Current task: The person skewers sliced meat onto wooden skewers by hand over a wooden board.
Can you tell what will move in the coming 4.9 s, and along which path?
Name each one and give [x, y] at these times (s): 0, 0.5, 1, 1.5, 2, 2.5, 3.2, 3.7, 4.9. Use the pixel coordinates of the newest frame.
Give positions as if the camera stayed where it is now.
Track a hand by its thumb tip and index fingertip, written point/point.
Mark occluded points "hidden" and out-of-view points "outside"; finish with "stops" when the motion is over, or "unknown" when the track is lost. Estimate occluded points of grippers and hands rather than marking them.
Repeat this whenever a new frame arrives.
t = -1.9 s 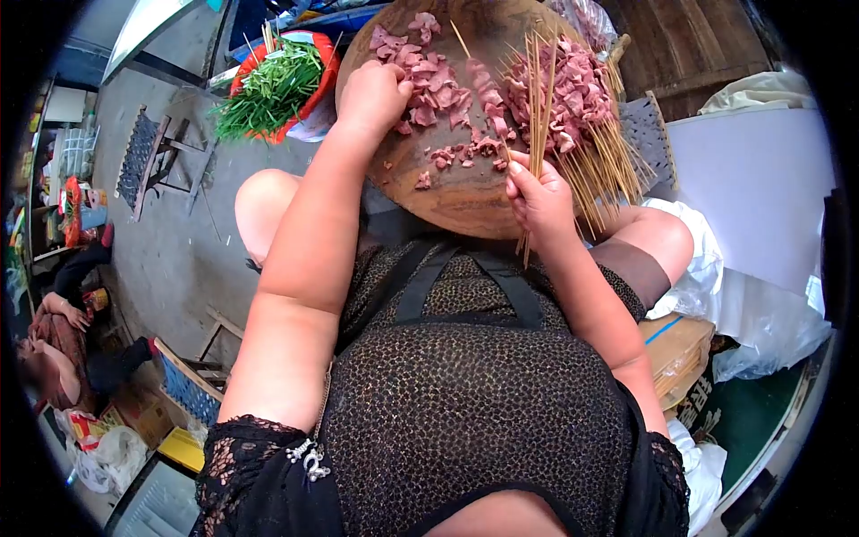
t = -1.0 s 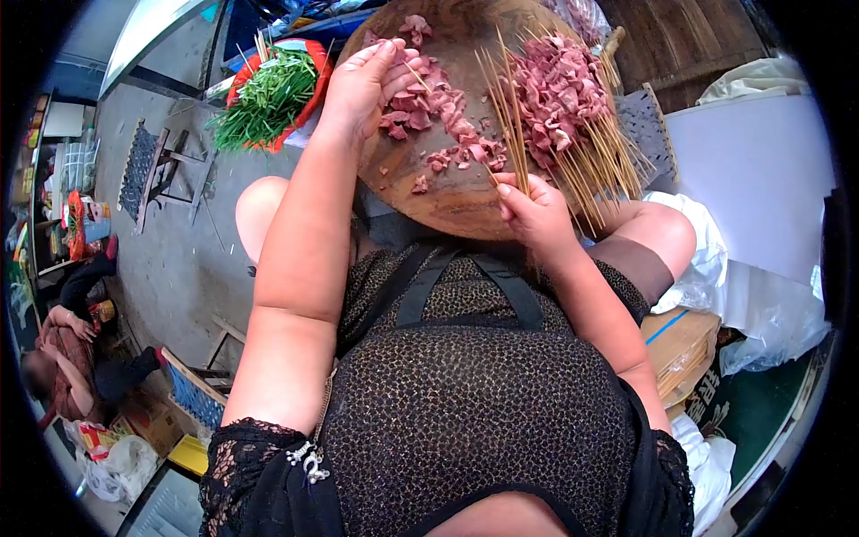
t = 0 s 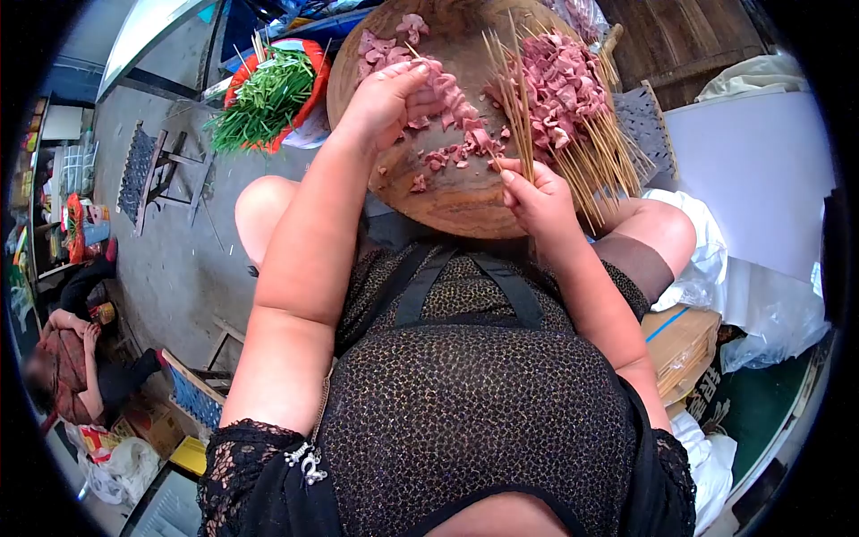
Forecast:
bundle of bare wooden skewers: [521, 124] [522, 125] [597, 117] [601, 120] [648, 137] [497, 119] [522, 136] [522, 132] [528, 117]
wooden skewer with meat: [460, 110] [465, 108] [560, 99] [559, 102] hidden hidden hidden hidden hidden
wooden skewer with meat: hidden hidden hidden hidden hidden hidden [463, 124] [467, 122] [476, 109]
slice of raw meat: hidden hidden hidden hidden hidden [419, 63] [407, 57] [422, 68] [498, 147]
left hand: [425, 64]/[438, 66] [446, 71]/[456, 70] [415, 65]/[415, 58] [413, 77]/[413, 70] [395, 123]/[389, 116] [412, 69]/[423, 63] [406, 60]/[417, 57] [421, 67]/[434, 66] [419, 107]/[415, 100]
right hand: [507, 174]/[498, 166] [509, 175]/[498, 168] [585, 164]/[579, 153] [586, 165]/[583, 152] [613, 190]/[600, 176] [511, 173]/[508, 191] [510, 185]/[502, 171] [511, 181]/[504, 169] [515, 171]/[509, 161]

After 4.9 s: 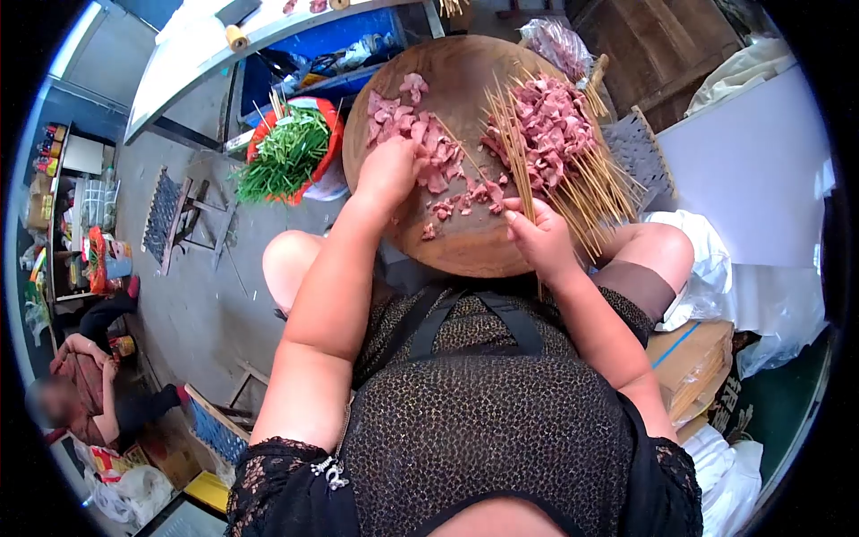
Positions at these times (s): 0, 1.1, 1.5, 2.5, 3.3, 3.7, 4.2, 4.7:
bundle of bare wooden skewers: [518, 164] [532, 148] [546, 169] [514, 171] [512, 169] [514, 165] [521, 158] [512, 153]
wooden skewer with meat: [472, 161] [480, 148] [491, 159] [466, 169] [468, 169] [469, 169] stops
slice of raw meat: [494, 193] [507, 183] [520, 198] [491, 197] [487, 193] [489, 191] [497, 186] [490, 184]
slice of raw meat: hidden hidden hidden [404, 112] [416, 106] [414, 108] [424, 117] [424, 118]
left hand: [424, 162]/[420, 156] [303, 28]/[305, 19] [300, 96]/[302, 77] [411, 119]/[414, 113] [413, 106]/[426, 103] [407, 108]/[422, 104] [422, 116]/[440, 116] [427, 122]/[443, 122]
right hand: [510, 214]/[505, 205] [525, 205]/[518, 195] [534, 220]/[527, 207] [508, 220]/[503, 212] [500, 212]/[496, 204] [505, 211]/[500, 202] [517, 208]/[511, 200] [507, 203]/[500, 196]

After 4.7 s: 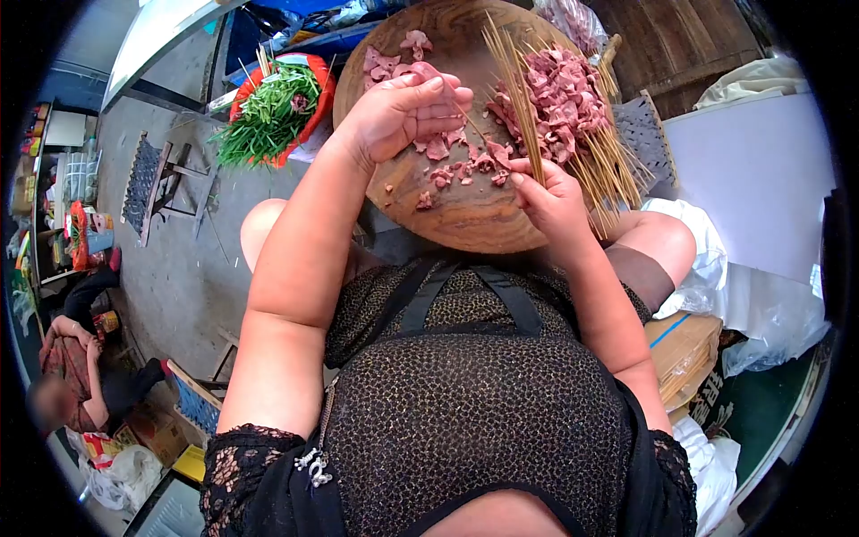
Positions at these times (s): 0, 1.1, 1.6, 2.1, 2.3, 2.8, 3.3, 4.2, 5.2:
bundle of bare wooden skewers: [526, 124] [490, 125] [534, 124] [510, 150] [513, 153] [518, 149] [523, 141] [545, 129] [520, 157]
wooden skewer with meat: [479, 129] [436, 110] [484, 105] [459, 141] [459, 143] [465, 140] [471, 138] [488, 107] [468, 150]
slice of raw meat: [431, 77] hidden [490, 110] [462, 144] [462, 146] [469, 143] [475, 141] [495, 114] [473, 155]
slice of raw meat: hidden hidden hidden [391, 77] [389, 69] [403, 71] [415, 77] [470, 80] hidden
left hand: [434, 81]/[452, 83] [446, 98]/[440, 90] [392, 85]/[387, 80] [401, 82]/[405, 79] [396, 69]/[401, 69] [396, 65]/[408, 66] [408, 67]/[420, 70] [423, 124]/[419, 111] [401, 71]/[412, 72]
right hand: [517, 177]/[509, 169] [475, 176]/[467, 167] [517, 170]/[510, 160] [504, 199]/[496, 191] [506, 202]/[498, 194] [508, 197]/[501, 189] [517, 194]/[510, 184] [527, 174]/[518, 164] [512, 208]/[504, 198]

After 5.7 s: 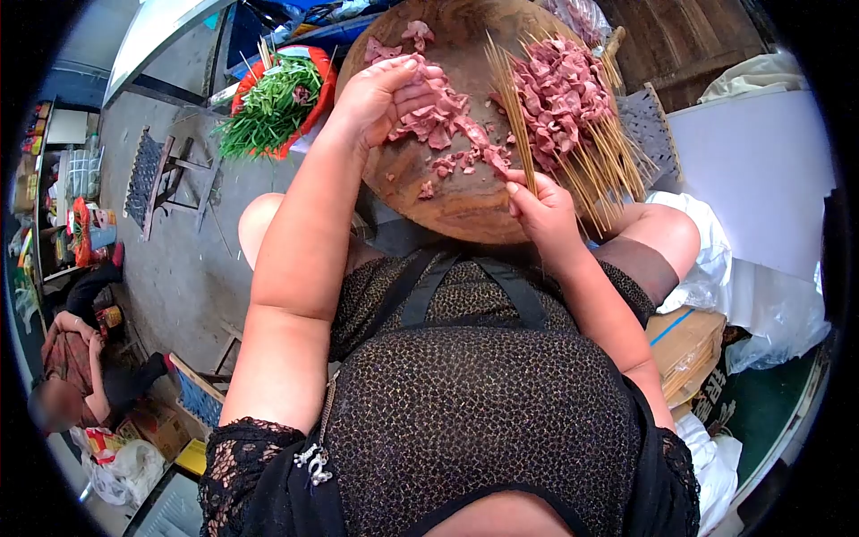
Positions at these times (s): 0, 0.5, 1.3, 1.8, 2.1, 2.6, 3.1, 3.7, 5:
bundle of bare wooden skewers: [521, 137] [539, 129] [510, 124] [606, 93] [605, 102] [527, 109] [517, 132] [529, 127] [531, 124]
wooden skewer with meat: [470, 129] [484, 108] [461, 111] [556, 87] [564, 110] hidden hidden hidden hidden
slice of raw meat: [474, 133] [490, 116] hidden hidden hidden hidden hidden hidden hidden
slice of raw meat: [417, 66] [458, 74] hidden hidden hidden hidden hidden hidden hidden
slice of raw meat: hidden hidden hidden hidden hidden [423, 115] [413, 56] [419, 56] [442, 73]
left hand: [414, 61]/[425, 62] [421, 88]/[421, 86] [442, 70]/[447, 64] [413, 51]/[422, 52] [392, 128]/[384, 120] [434, 109]/[435, 112] [413, 62]/[415, 50] [419, 60]/[422, 50] [432, 63]/[458, 65]
right hand: [510, 187]/[503, 179] [523, 175]/[515, 165] [496, 167]/[491, 157] [589, 141]/[583, 126] [610, 151]/[608, 145] [556, 165]/[548, 175] [520, 176]/[519, 177] [513, 174]/[506, 166] [517, 174]/[510, 166]

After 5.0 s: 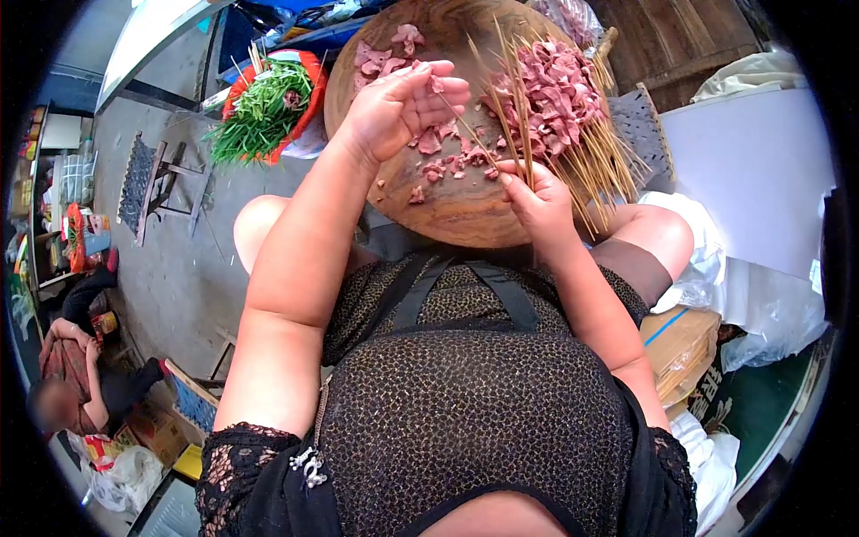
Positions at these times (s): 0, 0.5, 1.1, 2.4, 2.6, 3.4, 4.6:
wooden skewer with meat: [464, 125] [461, 109] [464, 128] [463, 124] [462, 123] [462, 120] [481, 104]
slice of raw meat: [431, 78] [487, 142] [480, 145] [474, 143] [472, 143] [476, 141] hidden
slice of raw meat: hidden hidden [383, 100] [426, 67] [425, 64] [443, 80] [483, 105]
left hand: [420, 68]/[447, 69] [484, 132]/[498, 141] [388, 92]/[391, 90] [432, 73]/[443, 72] [419, 64]/[429, 59] [434, 77]/[448, 79] [416, 157]/[414, 158]
right hand: [506, 178]/[500, 170] [502, 165]/[497, 157] [505, 175]/[498, 167] [494, 175]/[489, 164] [494, 176]/[489, 165] [497, 171]/[491, 160] [512, 162]/[507, 154]

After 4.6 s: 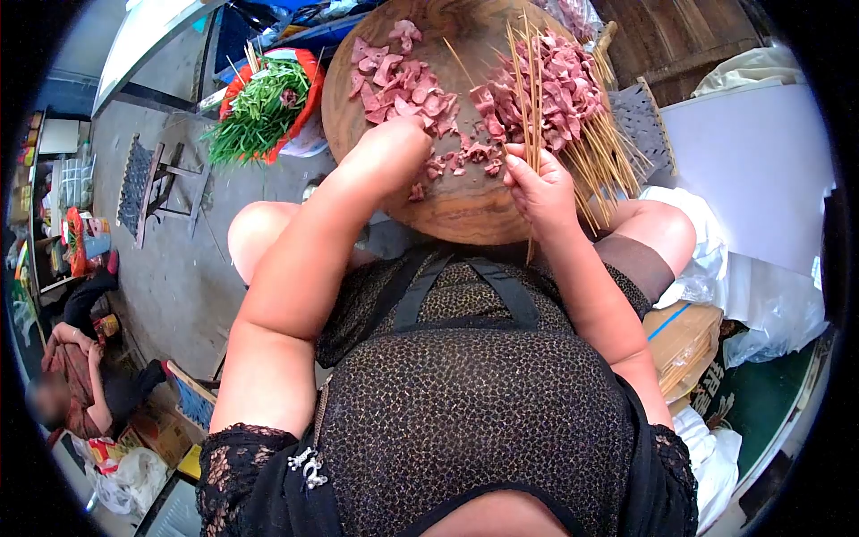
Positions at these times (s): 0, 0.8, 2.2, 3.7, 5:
bundle of bare wooden skewers: [533, 118] [531, 117] [509, 126] [477, 117] [513, 121]
wooden skewer with meat: [481, 99] [479, 102] [451, 118] [431, 110] [458, 103]
slice of raw meat: [482, 101] [481, 102] [454, 122] hidden hidden
left hand: [414, 154]/[413, 155] [433, 144]/[430, 143] [392, 58]/[413, 57] [403, 68]/[411, 62] [389, 64]/[393, 60]
right hand: [513, 159]/[507, 150] [512, 161]/[507, 152] [496, 175]/[490, 170] [470, 169]/[461, 163] [503, 168]/[493, 161]

